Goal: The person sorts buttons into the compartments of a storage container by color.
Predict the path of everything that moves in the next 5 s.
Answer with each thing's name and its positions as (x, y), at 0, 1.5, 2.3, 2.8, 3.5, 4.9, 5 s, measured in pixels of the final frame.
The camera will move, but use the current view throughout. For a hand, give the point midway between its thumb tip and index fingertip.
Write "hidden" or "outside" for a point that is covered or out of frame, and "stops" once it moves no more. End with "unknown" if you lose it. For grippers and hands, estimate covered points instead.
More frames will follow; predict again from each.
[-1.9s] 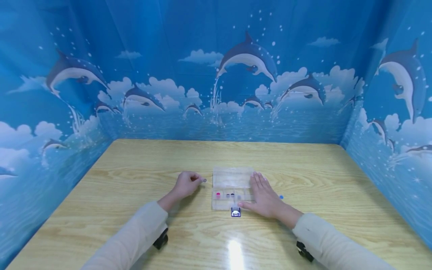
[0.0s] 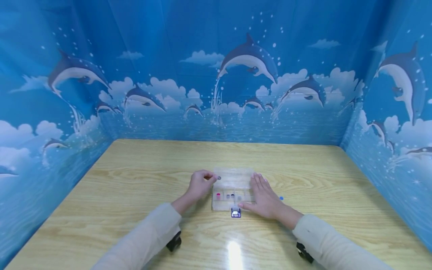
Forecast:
gray button: (219, 178) (239, 187) (240, 195) stops
left hand: (217, 179) (237, 189) (239, 190) (237, 181) (225, 188) stops

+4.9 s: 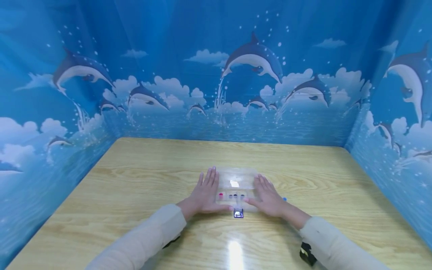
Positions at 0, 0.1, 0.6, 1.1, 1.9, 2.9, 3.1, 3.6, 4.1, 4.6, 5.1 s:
right hand: (251, 186) (252, 185) (260, 177) (272, 177) (278, 185) (276, 196) (276, 197) (276, 197) (276, 197) (278, 194) (279, 191)

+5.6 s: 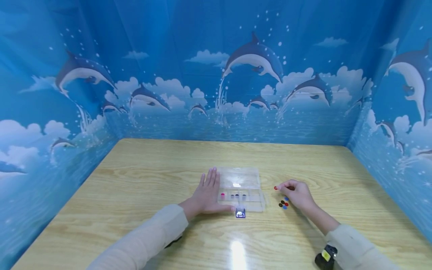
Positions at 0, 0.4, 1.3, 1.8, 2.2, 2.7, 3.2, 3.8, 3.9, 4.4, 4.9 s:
red button: (275, 187) (274, 186) (266, 187) (260, 188) (257, 188) (253, 197) stops
right hand: (279, 189) (278, 188) (269, 188) (264, 189) (261, 189) (259, 190) (262, 188) (267, 187) (268, 187) (275, 188) (281, 188)

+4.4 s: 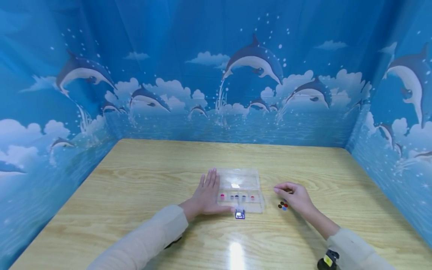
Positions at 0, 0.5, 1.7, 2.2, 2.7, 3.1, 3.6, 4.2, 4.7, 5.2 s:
right hand: (274, 189) (281, 189) (285, 193) (284, 197) (285, 199) (285, 200) (286, 200) (286, 199) (286, 197) (287, 195)

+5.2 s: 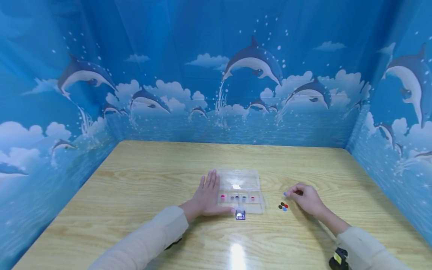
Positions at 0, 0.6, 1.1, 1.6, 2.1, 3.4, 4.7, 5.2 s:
blue button: (286, 194) (283, 193) (280, 194) (277, 195) (273, 196) (261, 198) (253, 203) (251, 209)
right hand: (287, 195) (285, 195) (283, 195) (279, 196) (275, 197) (264, 200) (256, 204) (258, 201)

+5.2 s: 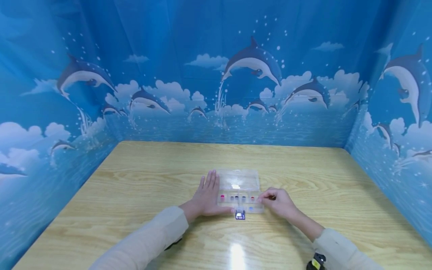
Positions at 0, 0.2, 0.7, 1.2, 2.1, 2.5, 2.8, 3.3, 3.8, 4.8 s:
right hand: (258, 201) (260, 199) (265, 197) (269, 197) (278, 200) (281, 201) (283, 204) (284, 208) stops

